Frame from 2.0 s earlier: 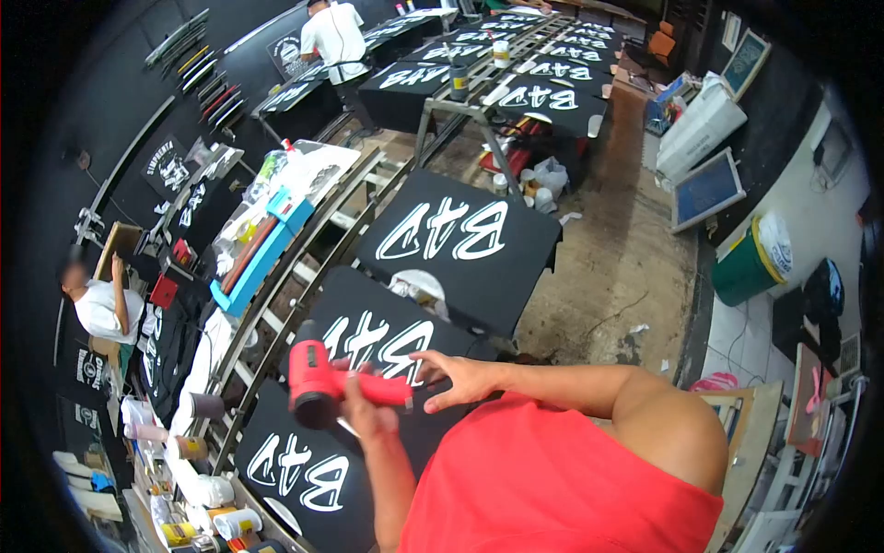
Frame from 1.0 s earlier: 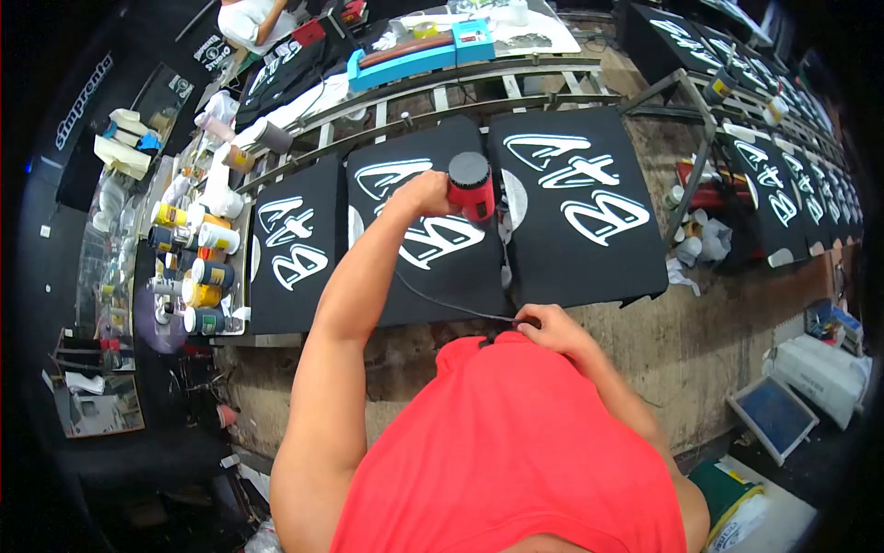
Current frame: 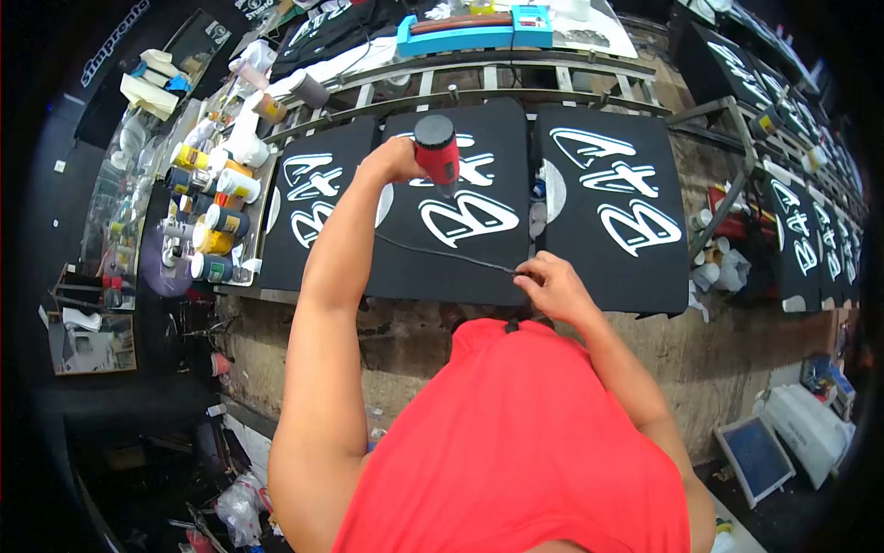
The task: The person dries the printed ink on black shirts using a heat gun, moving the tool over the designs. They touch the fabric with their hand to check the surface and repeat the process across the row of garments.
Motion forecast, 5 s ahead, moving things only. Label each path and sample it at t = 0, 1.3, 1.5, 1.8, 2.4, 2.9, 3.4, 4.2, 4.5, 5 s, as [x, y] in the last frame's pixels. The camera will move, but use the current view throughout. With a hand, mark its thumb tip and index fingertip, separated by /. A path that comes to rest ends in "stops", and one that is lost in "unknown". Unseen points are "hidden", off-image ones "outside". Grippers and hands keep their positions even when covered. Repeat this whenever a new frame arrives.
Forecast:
red heat gun: [437, 152] [414, 203] [425, 203] [454, 183] [525, 170] [507, 151] [447, 138] [416, 176] [444, 174] [463, 155]
left hand: [430, 175]/[420, 165] [406, 226]/[395, 217] [415, 224]/[408, 212] [442, 206]/[434, 193] [511, 190]/[503, 170] [498, 176]/[489, 157] [437, 161]/[427, 145] [409, 198]/[400, 184] [435, 201]/[428, 185] [457, 177]/[450, 159]
right hand: [518, 276]/[521, 270] [504, 288]/[505, 280] [507, 289]/[508, 281] [515, 292]/[517, 285] [530, 292]/[533, 285] [524, 291]/[526, 284] [514, 290]/[515, 283] [505, 298]/[508, 292] [513, 297]/[516, 290] [523, 296]/[526, 289]

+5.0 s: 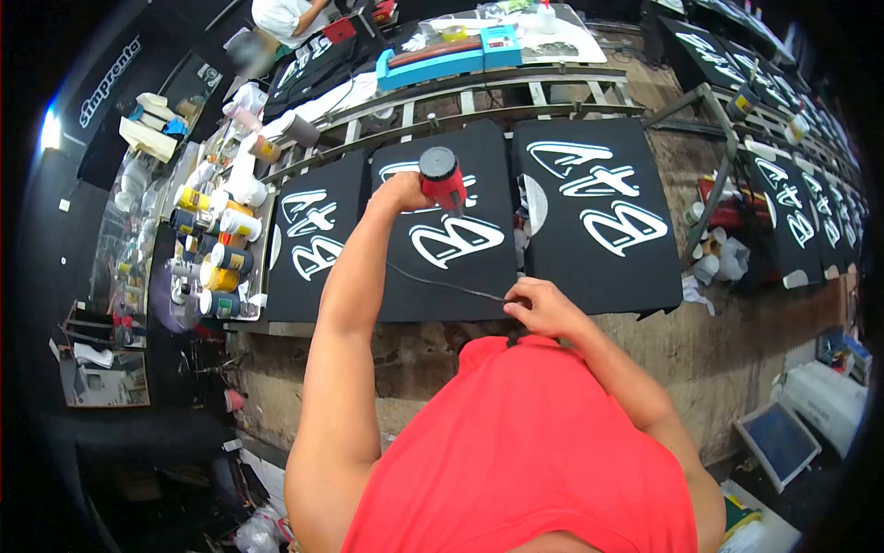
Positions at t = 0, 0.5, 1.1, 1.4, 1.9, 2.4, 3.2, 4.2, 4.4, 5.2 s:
red heat gun: [442, 180] [499, 192] [429, 221] [381, 225] [395, 198] [482, 175] [541, 223] [720, 189] [735, 192] [776, 206]
left hand: [438, 201]/[430, 185] [487, 212]/[477, 200] [417, 244]/[407, 228] [378, 248]/[367, 235] [390, 219]/[382, 208] [467, 197]/[465, 188] [553, 254]/[556, 249] [745, 220]/[731, 207] [756, 227]/[744, 203] unknown
right hand: [507, 305]/[510, 298] [512, 306]/[513, 300] [496, 303]/[497, 297] [473, 316]/[473, 308] [477, 308]/[476, 303] [520, 309]/[519, 305] [759, 309]/[767, 306] [775, 185]/[774, 161] [776, 204]/[777, 188] [767, 240]/[767, 225]

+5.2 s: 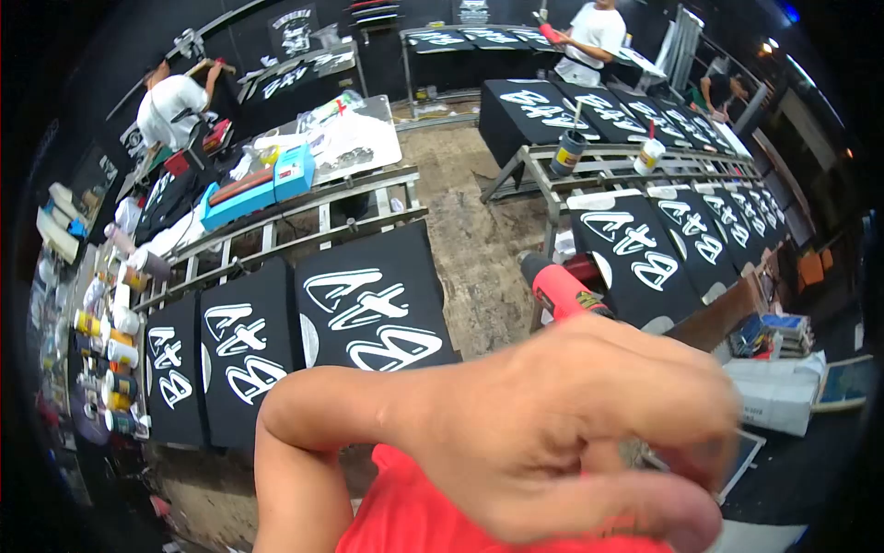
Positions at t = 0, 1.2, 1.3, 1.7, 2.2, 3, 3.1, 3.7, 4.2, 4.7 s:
red heat gun: [564, 293] [398, 269] [392, 260] [407, 262] [422, 272] [443, 246] [437, 246] [412, 261] [382, 253] [362, 245]
left hand: [696, 531]/[697, 491] [277, 345]/[272, 313] [276, 343]/[274, 312] [264, 340]/[244, 328] [268, 355]/[252, 339] [251, 317]/[236, 308] [248, 319]/[236, 309] [235, 351]/[223, 347] [272, 338]/[261, 317] [283, 360]/[278, 307]
right hand: [549, 340]/[550, 320] [399, 286]/[405, 272] [395, 279]/[400, 266] [407, 281]/[413, 267] [422, 288]/[431, 271] [442, 270]/[455, 262] [437, 270]/[449, 261] [406, 284]/[420, 261] [377, 273]/[389, 250] [368, 260]/[363, 235]

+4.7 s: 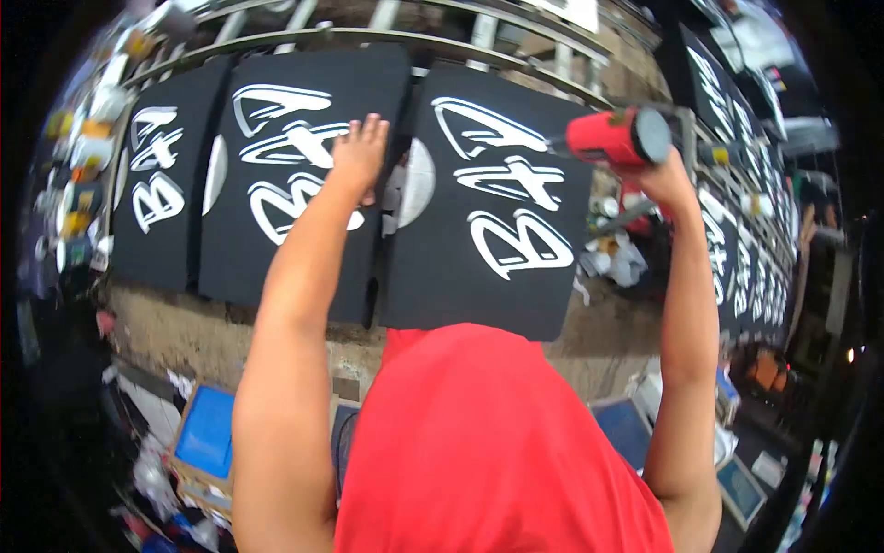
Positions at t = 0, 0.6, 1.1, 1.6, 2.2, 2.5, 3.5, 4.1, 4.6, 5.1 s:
red heat gun: [613, 138] [592, 111] [594, 121] [558, 91] [507, 65] [473, 54] [520, 69] [590, 116] [573, 118] [537, 88]
left hand: [360, 197]/[382, 117] [384, 153]/[381, 120] [382, 155]/[382, 120] [389, 152]/[383, 120] [370, 186]/[380, 118] [376, 164]/[381, 118] [380, 162]/[384, 118] [368, 191]/[383, 117] stops
right hand: [612, 162]/[620, 128] [602, 137]/[598, 114] [604, 148]/[600, 124] [574, 115]/[568, 95] [530, 86]/[519, 66] [493, 77]/[486, 59] [532, 91]/[539, 84] [604, 141]/[605, 128] [588, 145]/[584, 123] [552, 115]/[552, 95]

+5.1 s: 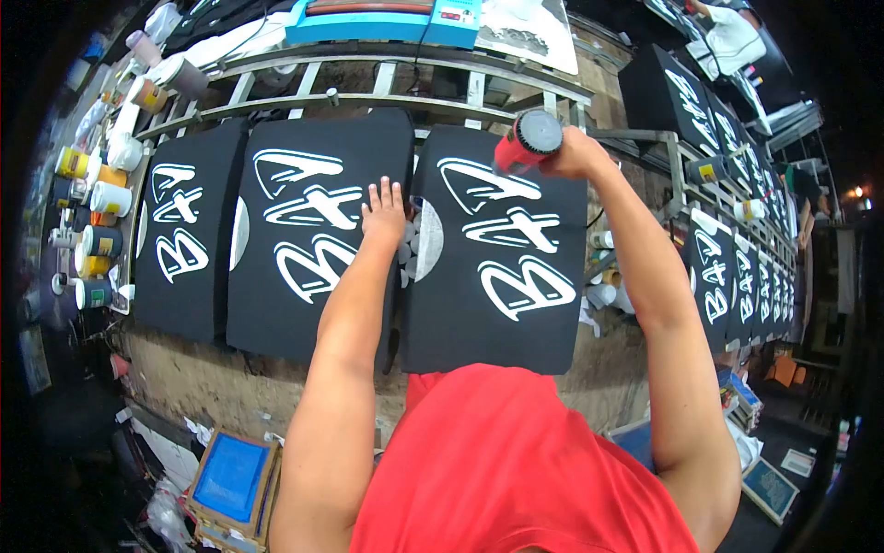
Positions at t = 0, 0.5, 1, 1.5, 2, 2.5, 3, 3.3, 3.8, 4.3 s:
red heat gun: [526, 144] [488, 130] [462, 131] [544, 156] [581, 166] [540, 138] [469, 126] [474, 146] [523, 168] [590, 175]
left hand: [386, 248]/[392, 180] [406, 211]/[394, 182] [388, 246]/[392, 179] [409, 211]/[393, 181] [401, 218]/[393, 184] [387, 248]/[393, 178] [392, 241]/[405, 180] [386, 249]/[402, 176] [407, 213]/[404, 179] [408, 213]/[404, 180]
right hand: [542, 167]/[540, 148] [504, 151]/[506, 133] [478, 150]/[480, 130] [556, 177]/[553, 156] [594, 188]/[591, 169] [553, 158]/[550, 140] [487, 148]/[485, 131] [491, 160]/[493, 142] [543, 182]/[540, 169] [600, 198]/[598, 178]

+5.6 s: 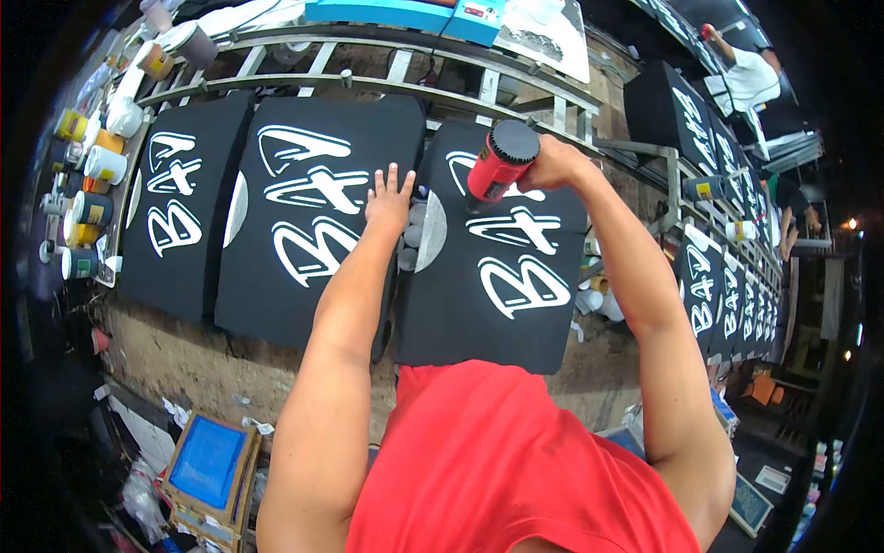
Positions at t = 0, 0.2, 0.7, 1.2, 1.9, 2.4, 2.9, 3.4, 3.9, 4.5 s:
red heat gun: [501, 162] [487, 150] [509, 129] [579, 189] [586, 201] [553, 184] [506, 194] [546, 196] [590, 209] [603, 241]
right hand: [520, 182]/[517, 162] [513, 173]/[507, 154] [521, 149]/[528, 135] [593, 213]/[595, 196] [602, 223]/[602, 207] [568, 209]/[563, 187] [526, 216]/[529, 198] [559, 216]/[564, 198] [602, 234]/[602, 215] [610, 262]/[610, 242]

